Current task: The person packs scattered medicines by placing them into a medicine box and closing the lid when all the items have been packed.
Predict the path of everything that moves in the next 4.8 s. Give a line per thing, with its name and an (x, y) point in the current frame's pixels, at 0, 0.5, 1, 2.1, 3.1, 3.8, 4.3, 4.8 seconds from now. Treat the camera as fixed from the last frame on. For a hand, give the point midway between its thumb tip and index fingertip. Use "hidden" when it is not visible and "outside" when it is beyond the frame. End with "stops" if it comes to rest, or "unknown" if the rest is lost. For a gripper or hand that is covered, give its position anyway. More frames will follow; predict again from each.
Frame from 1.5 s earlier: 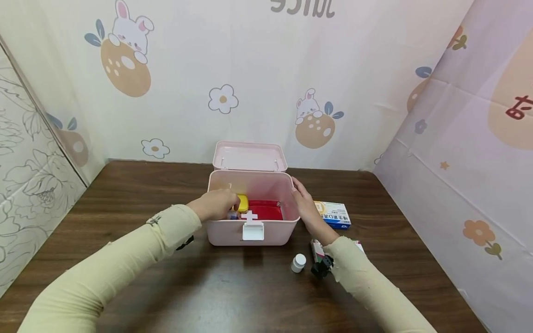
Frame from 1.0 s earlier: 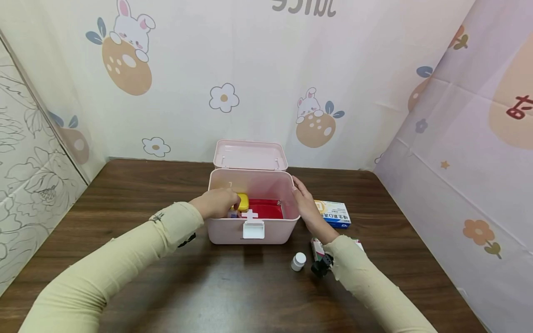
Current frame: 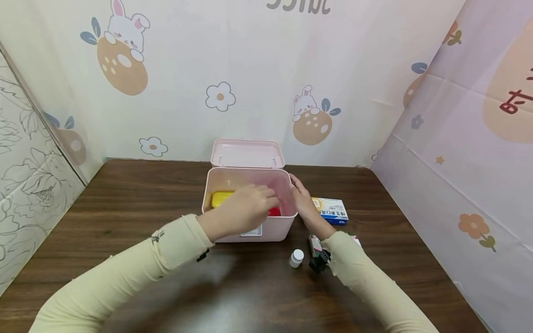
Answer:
small white pill bottle: (297, 258) (298, 257) (298, 260) (279, 269) (227, 183) (226, 188) (220, 191) (219, 193)
left hand: (281, 212) (305, 259) (310, 262) (290, 272) (237, 185) (232, 191) stops

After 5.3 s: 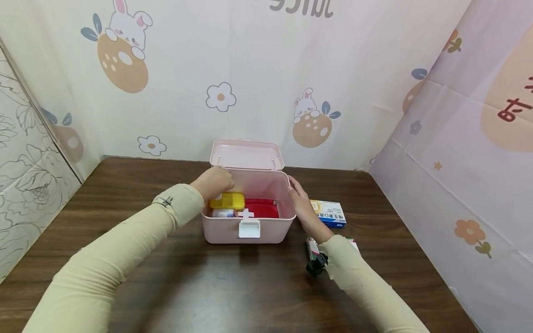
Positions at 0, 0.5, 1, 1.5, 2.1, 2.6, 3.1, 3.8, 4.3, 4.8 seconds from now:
blue, white and orange medicine carton: (329, 214) (329, 214) (329, 214) (329, 214) (329, 214) (329, 214) (323, 212) (325, 209) (327, 200) (324, 192)
left hand: (226, 194) (230, 187) (214, 176) (215, 182) unknown

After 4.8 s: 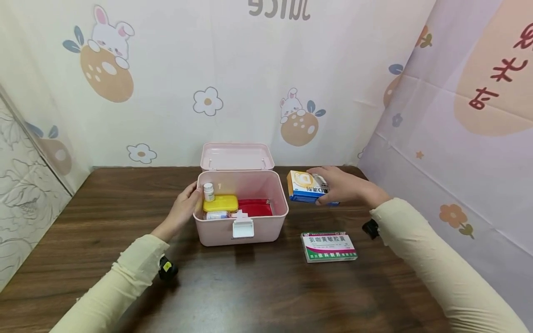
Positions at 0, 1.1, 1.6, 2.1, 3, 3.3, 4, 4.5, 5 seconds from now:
blue, white and orange medicine carton: (311, 187) (273, 173) (258, 175) (254, 177) (254, 188) (253, 190) (251, 195) (251, 197) (251, 199)
right hand: (319, 187) (282, 174) (265, 175) (259, 177) (258, 187) (257, 189) (257, 196) stops

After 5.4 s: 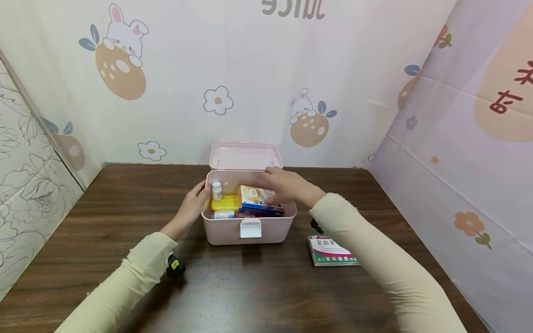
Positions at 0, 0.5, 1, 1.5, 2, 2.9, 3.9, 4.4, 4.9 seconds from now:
white, green and magenta medicine carton: (332, 251) (332, 251) (332, 251) (332, 251) (333, 251) (329, 229) (284, 186) (261, 187) (259, 188)
right hand: (266, 193) (286, 188) (317, 202) (335, 229) (338, 252) (340, 230) (292, 185) (266, 187) (263, 188)

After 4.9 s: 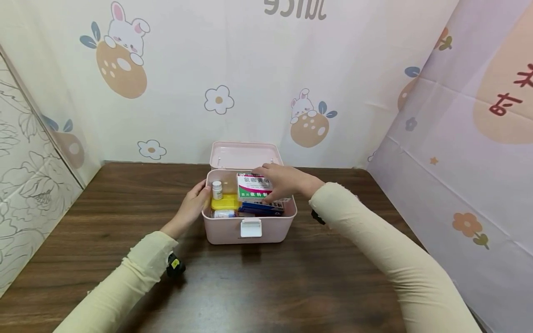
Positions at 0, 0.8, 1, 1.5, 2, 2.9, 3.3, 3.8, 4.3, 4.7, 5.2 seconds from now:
pink medicine box's hinged lid: (246, 155) (246, 155) (246, 155) (246, 155) (246, 155) (246, 155) (246, 155) (246, 155) (246, 148) (246, 141) (247, 137)
right hand: (263, 188) (262, 191) (262, 192) (262, 195) (265, 192) (291, 151) (286, 156) (285, 157) (287, 148) (290, 142) (293, 139)

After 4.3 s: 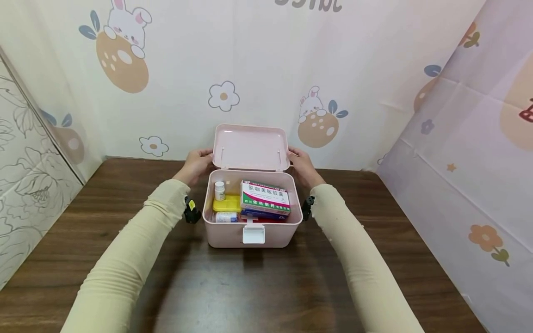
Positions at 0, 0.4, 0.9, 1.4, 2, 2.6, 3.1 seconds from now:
pink medicine box's hinged lid: (251, 148) (251, 141) (253, 136) (255, 139) (258, 144) (260, 149) (260, 158)
left hand: (222, 153) (220, 146) (218, 145) (215, 138) (217, 134) (220, 141) (221, 155)
right hand: (294, 149) (297, 142) (301, 140) (310, 136) (314, 133) (315, 143) (317, 156)

